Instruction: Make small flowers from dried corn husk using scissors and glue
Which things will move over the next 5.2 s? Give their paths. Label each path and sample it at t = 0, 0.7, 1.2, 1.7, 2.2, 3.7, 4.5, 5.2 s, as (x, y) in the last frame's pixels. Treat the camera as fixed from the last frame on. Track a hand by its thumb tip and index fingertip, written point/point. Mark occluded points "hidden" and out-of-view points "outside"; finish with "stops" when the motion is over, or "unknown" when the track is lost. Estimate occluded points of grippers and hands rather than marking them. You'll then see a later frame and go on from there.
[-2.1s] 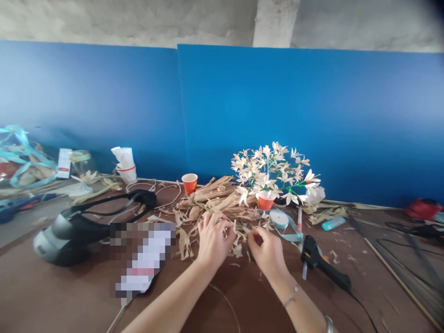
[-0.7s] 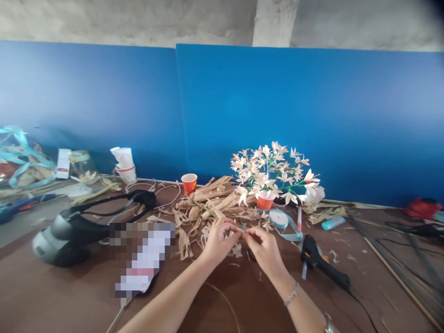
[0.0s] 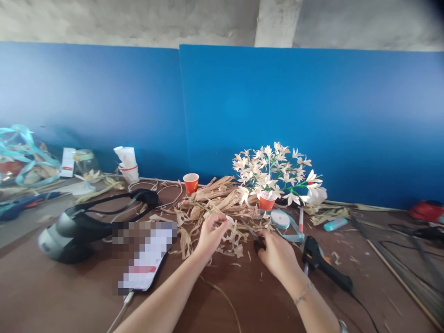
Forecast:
black-handled scissors: (255, 238) (249, 246) (245, 244) (245, 243) (245, 242) (262, 240) (267, 238) (267, 238)
small corn husk piece: (228, 220) (226, 219) (231, 223) (231, 222) (228, 222) (236, 245) (238, 250) (240, 250)
left hand: (228, 221)/(228, 224) (228, 219)/(227, 223) (232, 224)/(230, 227) (233, 225)/(230, 227) (232, 226)/(229, 228) (228, 245)/(232, 249) (228, 250)/(232, 253) (223, 228)/(220, 238)
right hand: (266, 249)/(258, 237) (243, 249)/(243, 243) (239, 247)/(239, 244) (238, 246)/(239, 244) (238, 247)/(239, 247) (263, 248)/(266, 238) (247, 253)/(245, 258) (261, 234)/(255, 233)

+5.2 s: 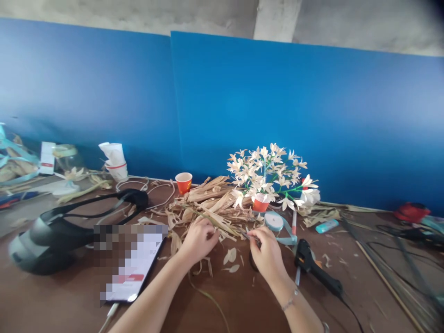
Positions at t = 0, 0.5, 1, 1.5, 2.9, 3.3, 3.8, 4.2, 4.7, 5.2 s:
left hand: (217, 232)/(213, 242) (204, 217)/(203, 224) unknown
right hand: (255, 238)/(249, 237) (256, 238)/(249, 237) (252, 239)/(247, 239) (229, 270)/(223, 270) (232, 228)/(230, 233) (229, 225)/(232, 233) (229, 226)/(230, 233) (230, 230)/(229, 233) (234, 233)/(231, 235) (232, 228)/(230, 230)

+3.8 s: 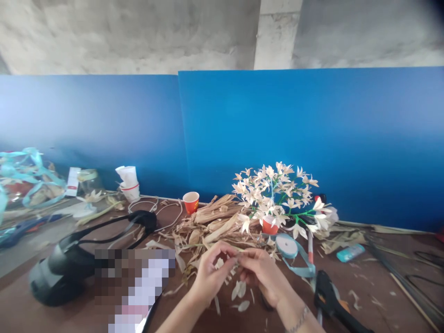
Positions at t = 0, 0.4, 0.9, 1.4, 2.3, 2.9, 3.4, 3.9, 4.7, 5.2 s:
thin green flower stem: (237, 257) (235, 253) (236, 255) (236, 252) (232, 246) (228, 246) (230, 245) (233, 251) stops
left hand: (233, 258)/(235, 255) (232, 256)/(232, 249) (233, 257)/(231, 257) (233, 252)/(234, 261) (224, 245)/(229, 244) (219, 238)/(219, 252) (218, 238)/(218, 251) (230, 247)/(228, 261) stops
right hand: (235, 256)/(237, 263) (237, 259)/(236, 263) (241, 263)/(238, 265) (239, 257)/(237, 258) (243, 256)/(242, 257) (238, 256)/(236, 259) (244, 252)/(242, 256) (240, 258)/(234, 250) (243, 257)/(241, 257) (244, 258)/(239, 257)

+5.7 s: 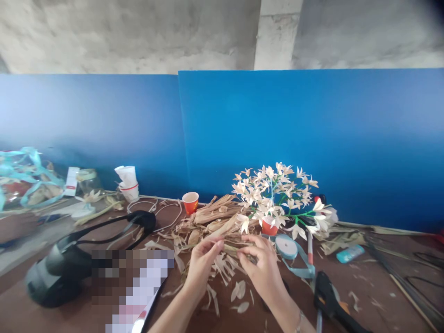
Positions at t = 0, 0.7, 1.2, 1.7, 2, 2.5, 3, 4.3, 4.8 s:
black hot glue gun: (330, 301) (330, 301) (330, 301) (330, 301) (330, 301) (330, 301) (330, 301) (307, 291) (273, 265)
thin green flower stem: (231, 247) (235, 250) (232, 252) (234, 255) (237, 252) (238, 253) (238, 255) (242, 257) (249, 272)
left hand: (221, 242)/(221, 241) (231, 253)/(234, 255) (230, 248)/(229, 256) (235, 258)/(234, 249) (238, 256)/(239, 260) (240, 258)/(239, 264) (241, 257)/(241, 268) (243, 261)/(240, 269) (250, 278)/(246, 284)
right hand: (242, 252)/(238, 255) (241, 252)/(239, 256) (237, 256)/(233, 258) (237, 255)/(233, 265) (240, 250)/(238, 257) (239, 249)/(239, 256) (238, 252)/(239, 263) (300, 293)/(302, 296) (259, 270)/(260, 264)

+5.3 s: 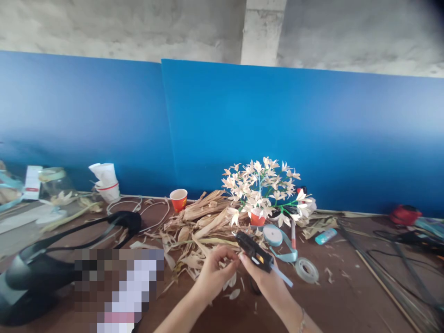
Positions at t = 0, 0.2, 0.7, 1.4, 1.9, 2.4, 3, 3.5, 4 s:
black hot glue gun: (255, 252) (255, 251) (262, 250) (259, 251) (259, 258) (251, 263) stops
thin green flower stem: (239, 257) (238, 256) (240, 254) (239, 253) (227, 241) stops
left hand: (240, 259)/(237, 265) (240, 261)/(238, 269) (235, 261)/(239, 265) (236, 262)/(239, 265) (225, 245)/(225, 250) stops
right hand: (244, 256)/(246, 248) (242, 256)/(239, 254) (245, 251)/(248, 248) (246, 253)/(247, 250) (246, 257)/(247, 259) (242, 261)/(243, 266) stops

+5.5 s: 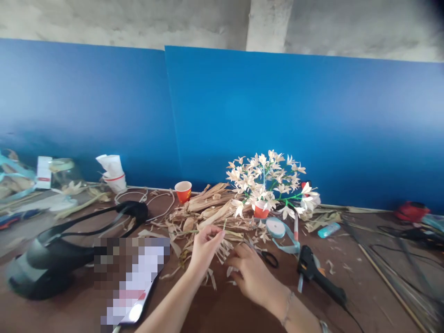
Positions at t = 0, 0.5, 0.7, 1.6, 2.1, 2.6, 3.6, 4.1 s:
corn husk petal: (230, 269) (237, 242) (236, 232) (235, 230) (236, 232) (236, 231) (239, 225) (236, 234)
thin green flower stem: (224, 228) (226, 228) (230, 232) (232, 235) (233, 236) stops
left hand: (224, 232)/(223, 235) (226, 233)/(225, 237) (230, 235)/(226, 241) (233, 237)/(229, 244) (235, 240)/(230, 247) (234, 242)/(232, 244) stops
right hand: (234, 272)/(225, 270) (243, 245)/(237, 247) (243, 233)/(237, 237) (242, 233)/(235, 228) (242, 233)/(234, 231) (243, 233)/(234, 231) (243, 227)/(236, 225) (237, 230)/(238, 233)

